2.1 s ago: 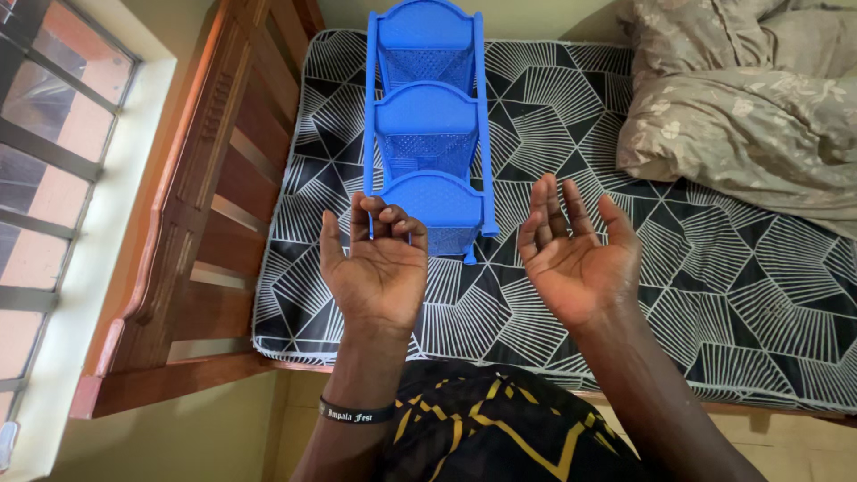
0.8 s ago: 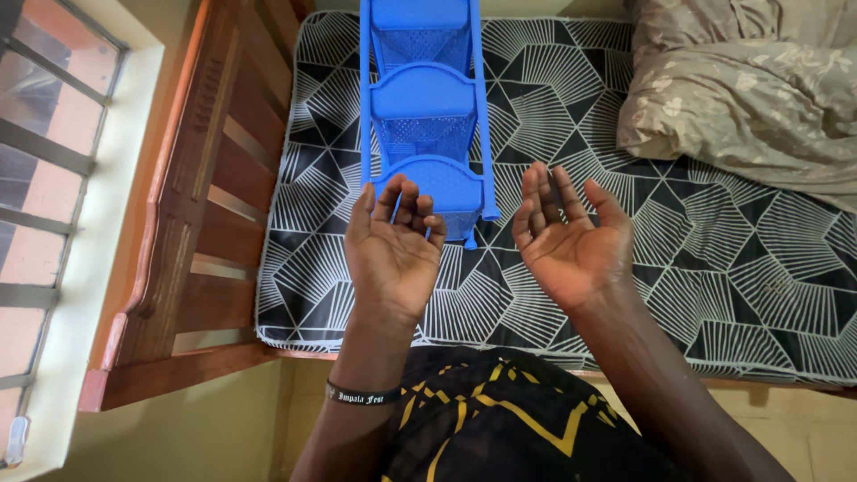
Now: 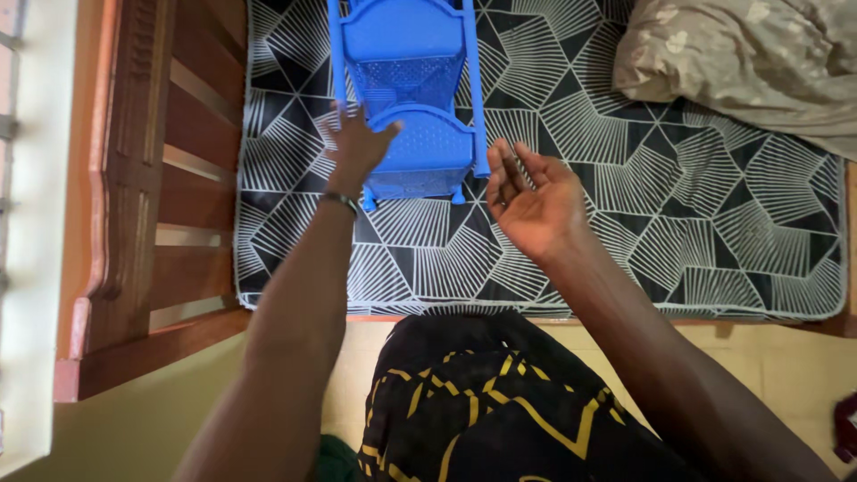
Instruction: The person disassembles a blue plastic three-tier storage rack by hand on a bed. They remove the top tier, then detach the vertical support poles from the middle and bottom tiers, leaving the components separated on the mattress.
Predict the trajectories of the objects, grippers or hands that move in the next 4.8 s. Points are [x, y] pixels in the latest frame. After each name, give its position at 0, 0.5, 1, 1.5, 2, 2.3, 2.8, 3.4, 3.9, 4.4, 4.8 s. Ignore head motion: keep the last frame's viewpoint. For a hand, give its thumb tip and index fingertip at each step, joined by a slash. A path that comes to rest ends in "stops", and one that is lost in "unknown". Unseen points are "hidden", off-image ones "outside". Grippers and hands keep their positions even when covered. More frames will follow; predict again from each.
blue plastic three-tier storage rack: [406, 64] [437, 77] [457, 79] [481, 94] [563, 149] [566, 167] [512, 155] [519, 151] [525, 156] [568, 151] [576, 144]
left hand: [398, 131]/[358, 108] [431, 177]/[403, 128] [522, 254]/[508, 207] [474, 203]/[451, 178] [513, 154]/[519, 119] [511, 163]/[507, 146] [476, 162]/[472, 157] [370, 135]/[367, 125] [421, 121]/[431, 111] [553, 142]/[564, 123] [495, 143]/[488, 126]
right hand: [531, 159]/[519, 148] [479, 170]/[477, 174] [513, 175]/[532, 135] [548, 229]/[554, 184] [588, 285]/[604, 263] [593, 232]/[602, 223] [540, 172]/[592, 133] [500, 219]/[510, 151] [514, 188]/[542, 144] [533, 161]/[606, 138] [602, 146]/[614, 134]

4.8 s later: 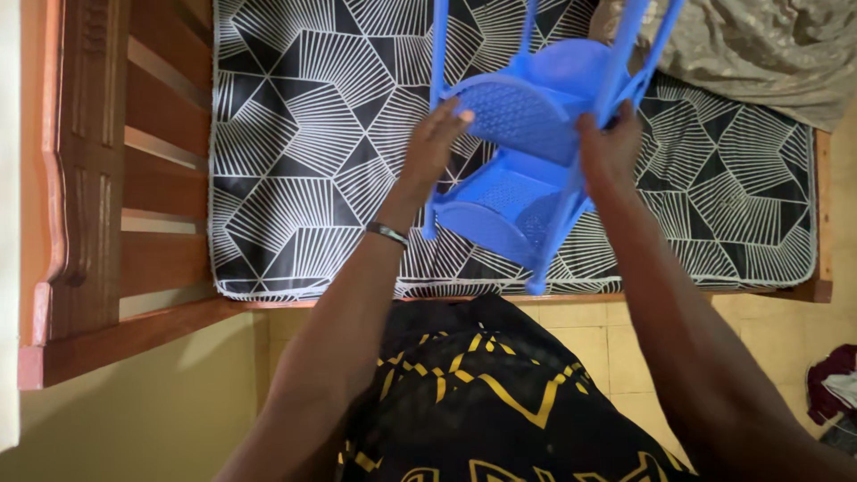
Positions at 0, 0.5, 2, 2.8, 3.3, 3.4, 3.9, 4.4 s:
blue plastic three-tier storage rack: [538, 114] [467, 114] [510, 78] [527, 108] [457, 87] [436, 91] [436, 118] [453, 120]
left hand: [471, 115]/[465, 98] [384, 111]/[384, 94] [443, 184]/[433, 148] [541, 238]/[531, 183] [412, 125]/[397, 126] [411, 157]/[388, 140] [282, 147]/[300, 159] [340, 179]/[327, 117]
right hand: [584, 117]/[596, 105] [540, 109]/[541, 91] [543, 194]/[589, 151] [554, 77]/[561, 65] [549, 118]/[557, 70] [534, 133]/[543, 90] [631, 101]/[576, 108] [577, 163]/[590, 123]

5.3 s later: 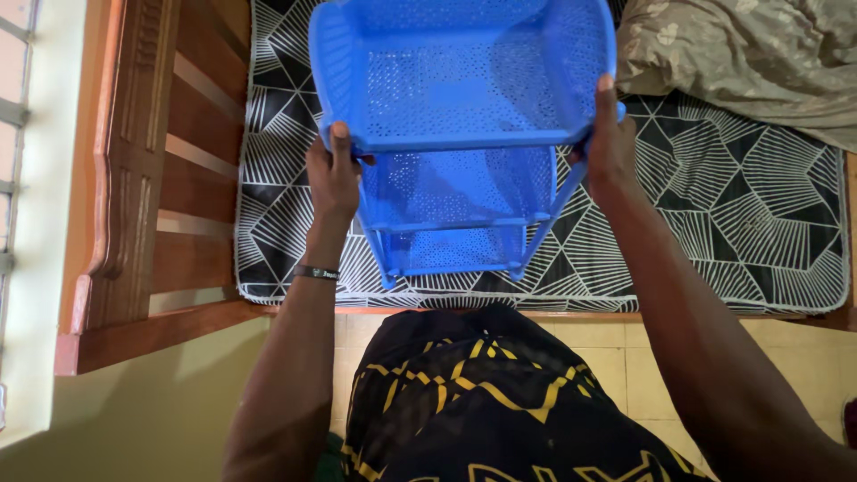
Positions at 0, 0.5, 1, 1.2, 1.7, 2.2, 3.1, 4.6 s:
blue plastic three-tier storage rack: [462, 141] [464, 142] [455, 133] [437, 123] [414, 126] [400, 135] [292, 179] [189, 271]
left hand: [336, 131]/[359, 152] [332, 149]/[367, 150] [318, 134]/[343, 153] [303, 107]/[288, 81] [375, 122]/[319, 93] [413, 150]/[366, 93] [229, 127]/[219, 113] [150, 228]/[153, 218]
right hand: [610, 85]/[582, 120] [626, 110]/[570, 123] [646, 92]/[580, 100] [618, 100]/[559, 102] [444, 196]/[456, 145] [432, 173]/[431, 108] [310, 71]/[296, 32] [123, 257]/[75, 204]

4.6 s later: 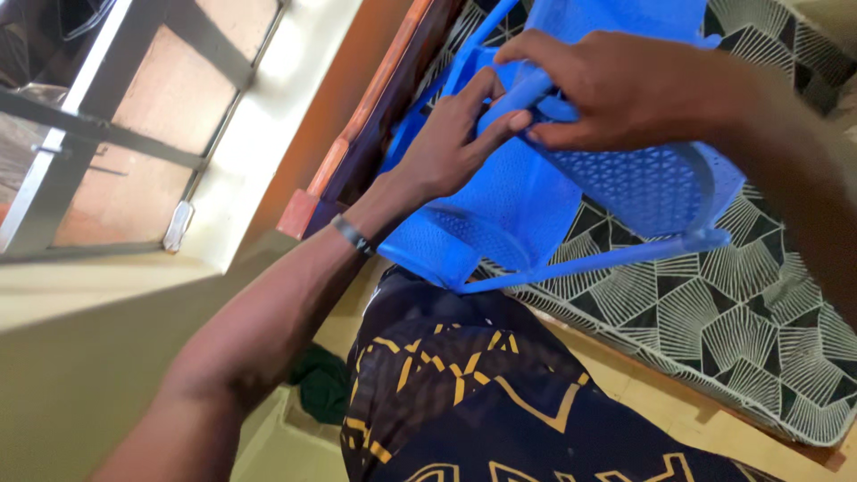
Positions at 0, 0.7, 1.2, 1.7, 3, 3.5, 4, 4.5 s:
blue plastic three-tier storage rack: [542, 181] [550, 182] [544, 185] [547, 187] [539, 170] [536, 174] [534, 173] [524, 159]
left hand: [524, 122]/[499, 108] [526, 133]/[501, 124] [535, 144]/[506, 135] [537, 138]/[509, 130] [502, 128]/[473, 124] [513, 119]/[480, 117] [506, 117]/[477, 122] [488, 93]/[467, 65]
right hand: [526, 140]/[500, 63] [533, 147]/[516, 93] [544, 153]/[523, 102] [548, 148]/[530, 99] [582, 118]/[560, 73] [555, 111]/[537, 69] [523, 119]/[502, 54] [634, 116]/[624, 13]

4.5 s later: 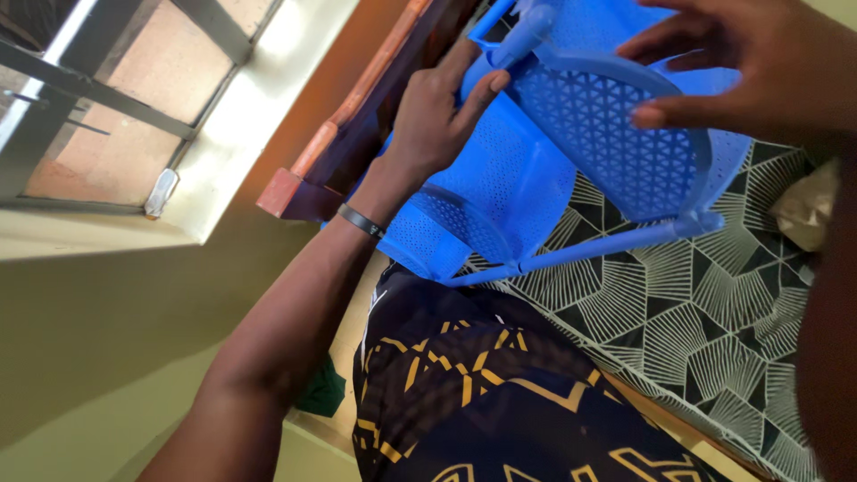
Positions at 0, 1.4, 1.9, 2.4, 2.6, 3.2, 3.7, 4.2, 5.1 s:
blue plastic three-tier storage rack: [529, 154] [530, 140] [533, 145] [530, 152] [522, 148] [538, 158] [529, 169] [534, 163] [552, 151]
left hand: [501, 80]/[486, 52] [594, 235]/[567, 187] [544, 256]/[534, 232] [512, 241]/[517, 226] [527, 224]/[527, 215] [564, 243]/[561, 228] [613, 125]/[590, 127] [687, 113]/[668, 132] [691, 81]/[644, 127]
right hand: [646, 125]/[649, 21] [702, 150]/[687, 143] [690, 151]/[683, 142] [677, 155]/[651, 151] [693, 136]/[663, 131] [706, 110]/[685, 119] [639, 156]/[624, 139] [563, 211]/[581, 195] [525, 199]/[541, 192]

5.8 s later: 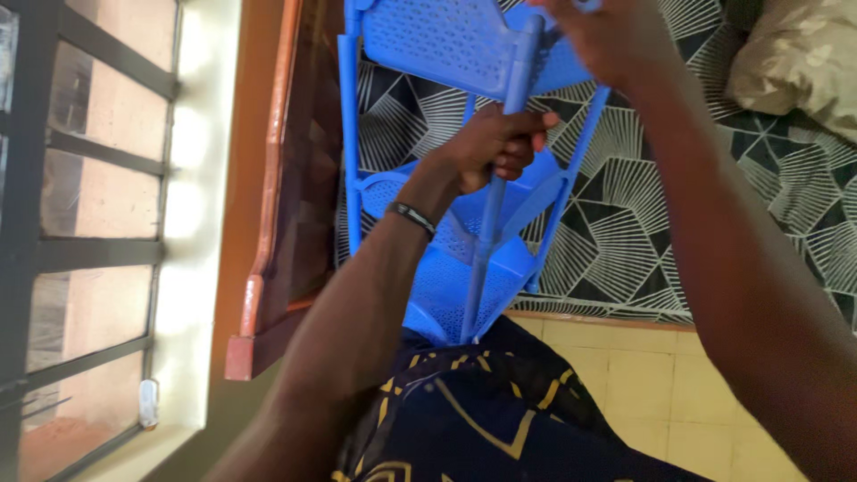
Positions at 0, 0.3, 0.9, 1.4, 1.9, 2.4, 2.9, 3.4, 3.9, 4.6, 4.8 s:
blue plastic three-tier storage rack: [469, 181] [466, 193] [450, 177] [452, 178] [449, 176] [447, 177] [455, 176] [454, 175] [443, 173] stops
left hand: [554, 117]/[534, 148] [528, 84]/[580, 121] [532, 121]/[538, 136] [541, 107]/[525, 140] [520, 98]/[518, 123] [520, 104]/[515, 132] [536, 111]/[515, 149] [538, 113]/[517, 150] [526, 104]/[513, 124] [513, 100]/[512, 108] [526, 107]/[514, 139]
right hand: [549, 2]/[548, 4] [513, 19]/[539, 47] [490, 9]/[520, 50] [490, 14]/[528, 51] [486, 11]/[492, 24] outside/[490, 44] [480, 0]/[500, 52] outside/[496, 49] [463, 39]/[501, 33] [430, 53]/[459, 46] [442, 54]/[466, 50]

